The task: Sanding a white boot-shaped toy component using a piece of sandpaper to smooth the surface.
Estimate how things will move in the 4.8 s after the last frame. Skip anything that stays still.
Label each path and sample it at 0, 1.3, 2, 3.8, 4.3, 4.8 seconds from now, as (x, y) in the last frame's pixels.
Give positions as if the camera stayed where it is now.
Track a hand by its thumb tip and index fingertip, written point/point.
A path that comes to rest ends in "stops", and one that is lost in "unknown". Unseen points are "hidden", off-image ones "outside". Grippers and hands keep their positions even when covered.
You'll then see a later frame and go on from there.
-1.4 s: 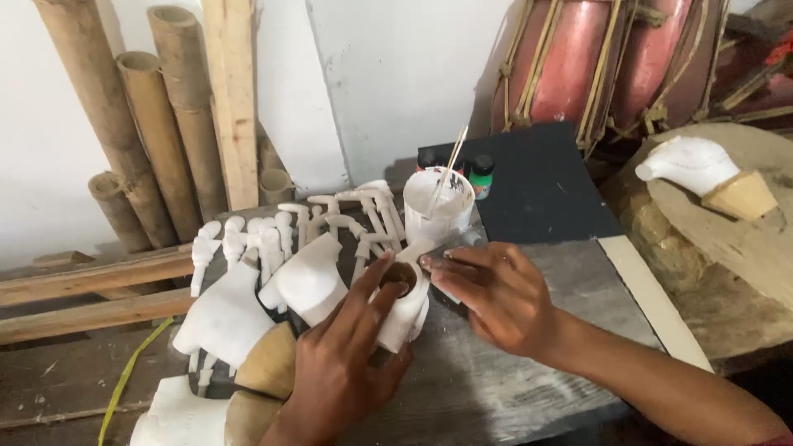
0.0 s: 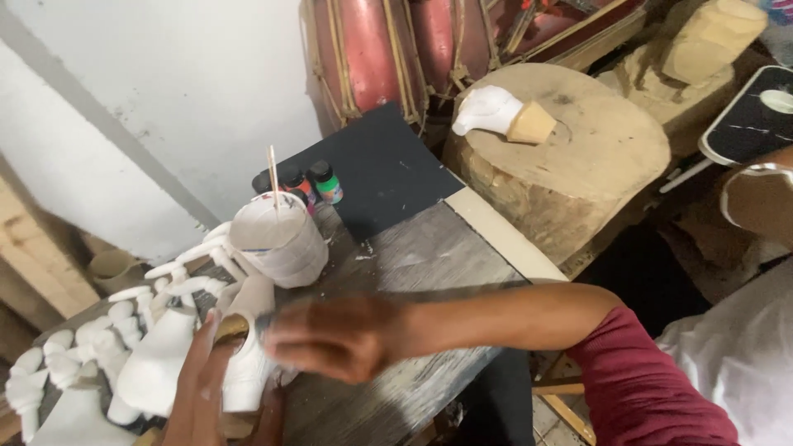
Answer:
small gray sandpaper piece: (265, 332) (276, 302) (269, 301) (265, 333) (269, 310) (266, 306)
left hand: (269, 386)/(238, 333) (268, 378)/(238, 341) (264, 375)/(235, 341) (259, 378)/(221, 343) stops
right hand: (286, 355)/(274, 348) (289, 318)/(283, 324) (284, 311)/(278, 312) (274, 336)/(268, 337) (290, 315)/(277, 338) (303, 314)/(277, 331)

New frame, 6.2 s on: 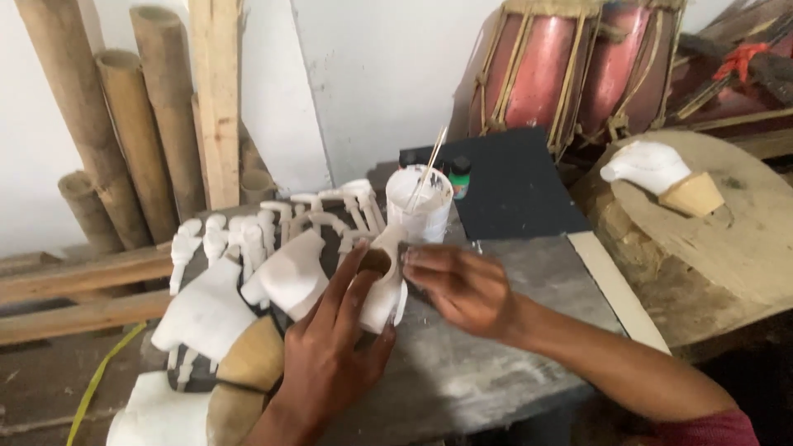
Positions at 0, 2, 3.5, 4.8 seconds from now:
small gray sandpaper piece: (404, 256) (401, 273) (396, 286) (401, 258)
right hand: (422, 274)/(414, 278) (410, 281)/(406, 281) (411, 290)/(399, 294) (416, 276)/(402, 282)

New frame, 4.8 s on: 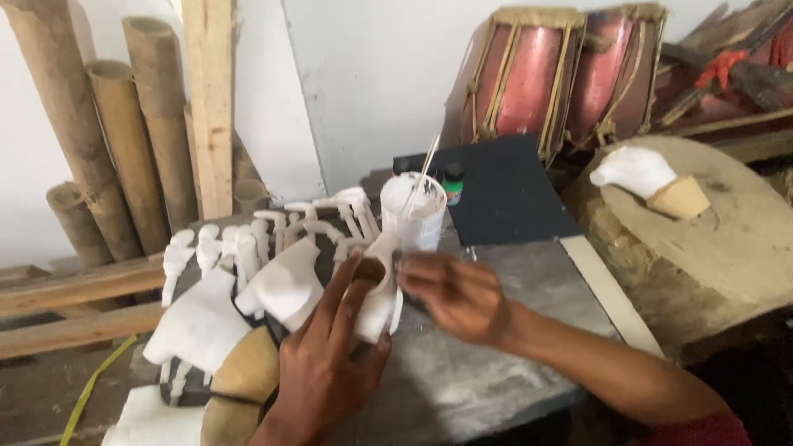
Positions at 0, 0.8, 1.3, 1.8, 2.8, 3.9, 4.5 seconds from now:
small gray sandpaper piece: (399, 264) (400, 275) (399, 281) (396, 297) (396, 294) (395, 297) (399, 265)
right hand: (414, 282)/(400, 287) (403, 292)/(401, 288) (409, 287)/(405, 286) (408, 290)/(398, 291) (408, 289)/(400, 290) (405, 301)/(402, 304) (413, 285)/(407, 286)

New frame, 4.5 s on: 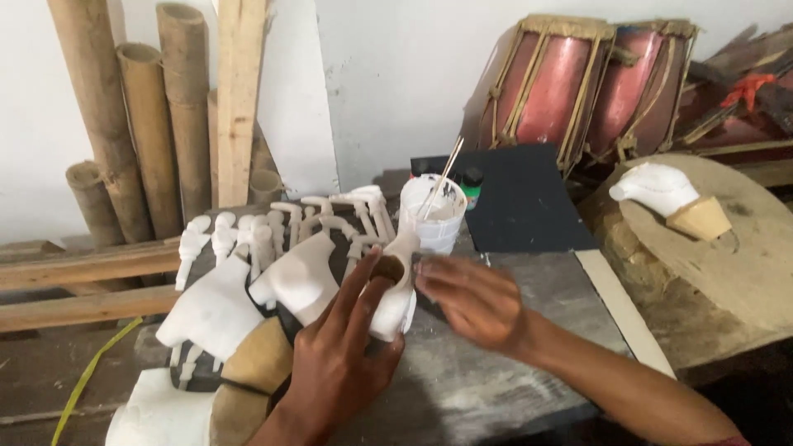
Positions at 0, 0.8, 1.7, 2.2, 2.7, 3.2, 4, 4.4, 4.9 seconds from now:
small gray sandpaper piece: (418, 266) (414, 281) (419, 277) (417, 286) (418, 285) (415, 287) (422, 278) (421, 283) (418, 286)

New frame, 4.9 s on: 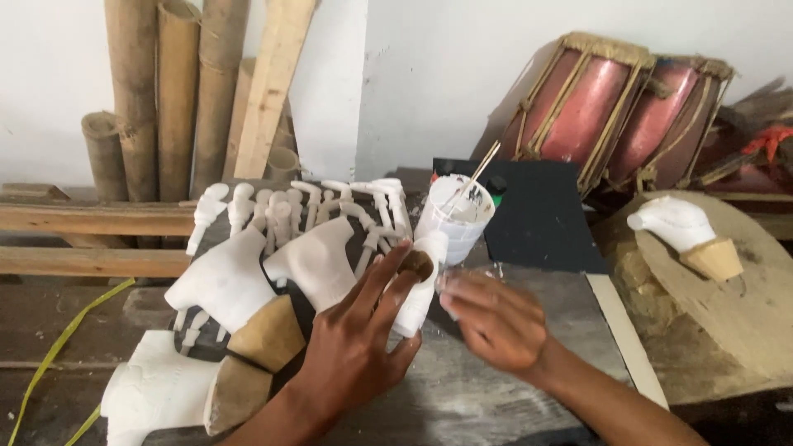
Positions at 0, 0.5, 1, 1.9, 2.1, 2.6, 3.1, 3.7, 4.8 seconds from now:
small gray sandpaper piece: (442, 284) (441, 290) (447, 276) (447, 266) (445, 283) (438, 292) (445, 283) (444, 276) (444, 265)
right hand: (463, 282)/(452, 286) (455, 296)/(449, 298) (448, 290)/(449, 288) (460, 286)/(451, 287) (445, 295)/(446, 293) (445, 302)/(445, 304) (454, 291)/(448, 291) (445, 295)/(446, 291) (447, 283)/(446, 283)

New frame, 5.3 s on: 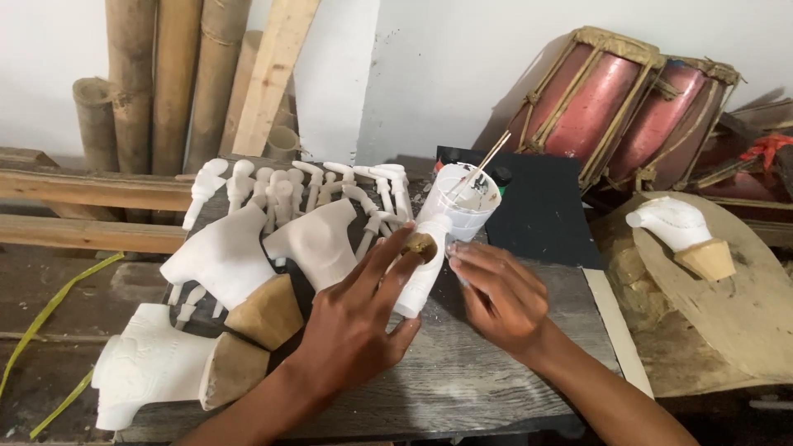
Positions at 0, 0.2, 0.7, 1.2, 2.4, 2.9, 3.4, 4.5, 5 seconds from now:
small gray sandpaper piece: (452, 250) (443, 279) (450, 264) (449, 243) (448, 246) (450, 261) (451, 270) (451, 248) (453, 245)
right hand: (453, 266)/(453, 265) (455, 286)/(451, 289) (458, 275)/(456, 276) (457, 272)/(456, 272) (455, 270)/(456, 273) (469, 274)/(456, 280) (455, 282)/(450, 280) (464, 265)/(457, 271) (475, 266)/(459, 270)

